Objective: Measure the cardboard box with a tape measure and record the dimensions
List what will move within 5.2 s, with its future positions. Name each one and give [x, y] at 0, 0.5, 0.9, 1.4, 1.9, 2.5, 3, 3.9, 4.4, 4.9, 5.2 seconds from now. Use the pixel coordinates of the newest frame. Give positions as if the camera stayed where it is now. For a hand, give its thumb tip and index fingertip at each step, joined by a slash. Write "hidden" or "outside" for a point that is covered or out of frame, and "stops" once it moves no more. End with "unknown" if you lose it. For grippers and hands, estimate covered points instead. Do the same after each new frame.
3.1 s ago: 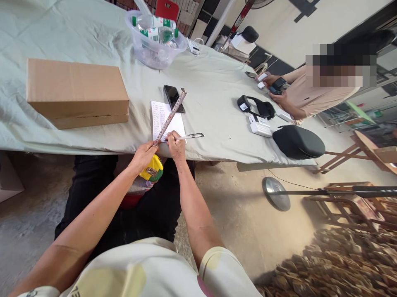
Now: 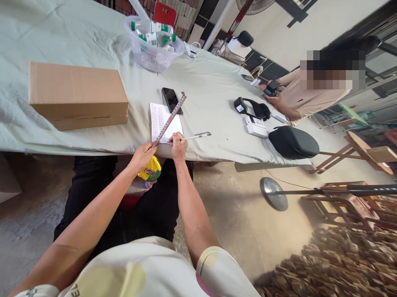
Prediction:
pen: [192, 137] [193, 148] [185, 146] [180, 143] [179, 144] [179, 143] [173, 114] [177, 118] [176, 130] stops
left hand: [155, 148]/[157, 152] [156, 149]/[157, 152] [152, 145]/[152, 150] [155, 144]/[153, 148] [152, 142]/[154, 142] [153, 143]/[155, 136] [154, 147]/[157, 139] [155, 150]/[160, 140] [155, 150]/[159, 142] stops
right hand: [175, 134]/[171, 141] [186, 132]/[180, 132] [187, 131]/[183, 129] [180, 134]/[181, 131] [181, 135]/[180, 130] [181, 135]/[179, 131] [170, 111]/[179, 107] [178, 114]/[183, 110] [174, 126]/[179, 121] stops

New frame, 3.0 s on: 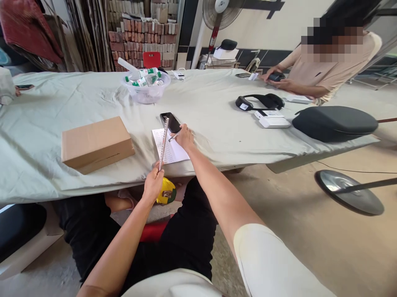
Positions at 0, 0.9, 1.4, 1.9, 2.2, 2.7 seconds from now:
yellow and green tape measure: [166, 191] [167, 194] [168, 195] [168, 195] [167, 197] [161, 198]
pen: [176, 135] [181, 138] [182, 149] [184, 150] [183, 151] [186, 150]
left hand: [163, 171]/[165, 163] [165, 174]/[168, 163] [164, 174]/[167, 165] [165, 175]/[167, 165] [163, 176]/[166, 167] [156, 176]/[161, 167]
right hand: [172, 134]/[179, 128] [180, 134]/[184, 129] [179, 146]/[183, 141] stops

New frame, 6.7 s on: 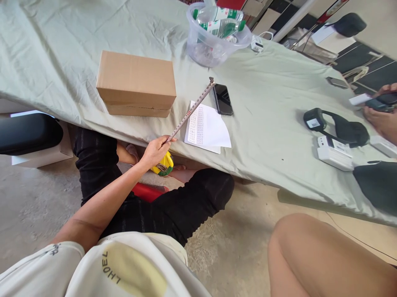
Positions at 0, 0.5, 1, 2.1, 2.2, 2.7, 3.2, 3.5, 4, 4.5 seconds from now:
yellow and green tape measure: [163, 164] [151, 169] [144, 163] [145, 168] [145, 168] [145, 166] [143, 168] [136, 170] [120, 176] [119, 181]
pen: hidden hidden [171, 60] [179, 88] [180, 87] [181, 83] [182, 70] [180, 56] [179, 72] [175, 97]
brown cardboard box: [137, 83] [137, 83] [137, 83] [142, 85] [142, 86] [142, 84] [142, 87] [144, 79] [145, 79] [140, 93]
left hand: [167, 144]/[175, 141] [159, 144]/[163, 145] [145, 133]/[146, 134] [151, 140]/[150, 141] [151, 140]/[150, 141] [150, 138]/[150, 139] [147, 140]/[148, 141] [144, 142]/[145, 143] [132, 151]/[135, 152] [130, 155]/[133, 157]

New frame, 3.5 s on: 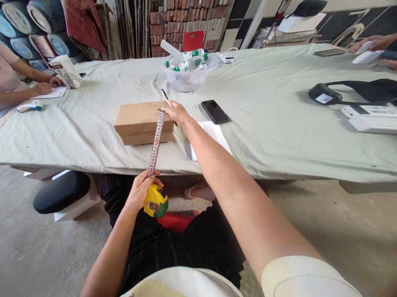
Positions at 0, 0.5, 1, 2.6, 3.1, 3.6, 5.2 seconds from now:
yellow and green tape measure: [156, 201] [144, 210] [144, 216] [166, 193] [162, 190] hidden [80, 149]
pen: [167, 99] [169, 111] [171, 129] [167, 104] [168, 100] [167, 100] [167, 107]
brown cardboard box: [145, 122] [144, 123] [143, 135] [138, 123] [137, 121] [138, 123] [139, 129]
left hand: [156, 174]/[158, 174] [149, 184]/[152, 184] [147, 189]/[151, 189] [162, 168]/[162, 168] [161, 166]/[162, 166] unknown
right hand: [161, 110]/[165, 101] [162, 123]/[163, 106] [166, 147]/[165, 124] [161, 114]/[162, 113] [161, 112]/[164, 111] [162, 115]/[163, 111] [163, 124]/[161, 112]

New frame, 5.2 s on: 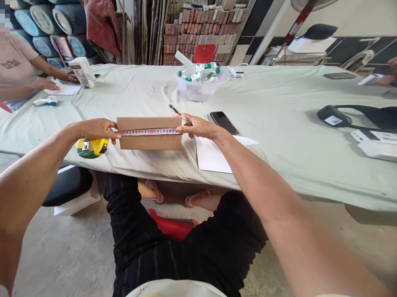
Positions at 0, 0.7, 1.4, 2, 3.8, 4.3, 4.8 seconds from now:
yellow and green tape measure: [92, 147] [98, 149] [141, 168] [183, 187] [197, 186] [194, 188] [195, 188]
pen: [180, 115] [177, 122] [194, 122] [234, 123] [237, 137] [283, 90] hidden
white paper sheets: [216, 154] [216, 154] [216, 154] [216, 154] [217, 150] [249, 103] hidden
right hand: [175, 131]/[172, 119] [175, 142]/[172, 122] [191, 135]/[192, 121] [225, 131]/[236, 125] [222, 148]/[226, 144] [249, 105]/[254, 106] unknown

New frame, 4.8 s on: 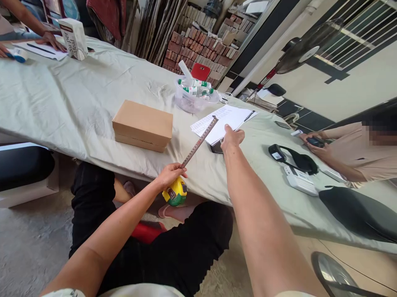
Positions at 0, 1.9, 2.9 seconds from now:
yellow and green tape measure: [175, 191] [171, 187] [167, 182]
pen: hidden [227, 136] [219, 162]
black smartphone: [216, 148] [217, 136] [205, 139]
left hand: [189, 170]/[186, 173] [187, 176]/[185, 170] [180, 168]/[182, 165]

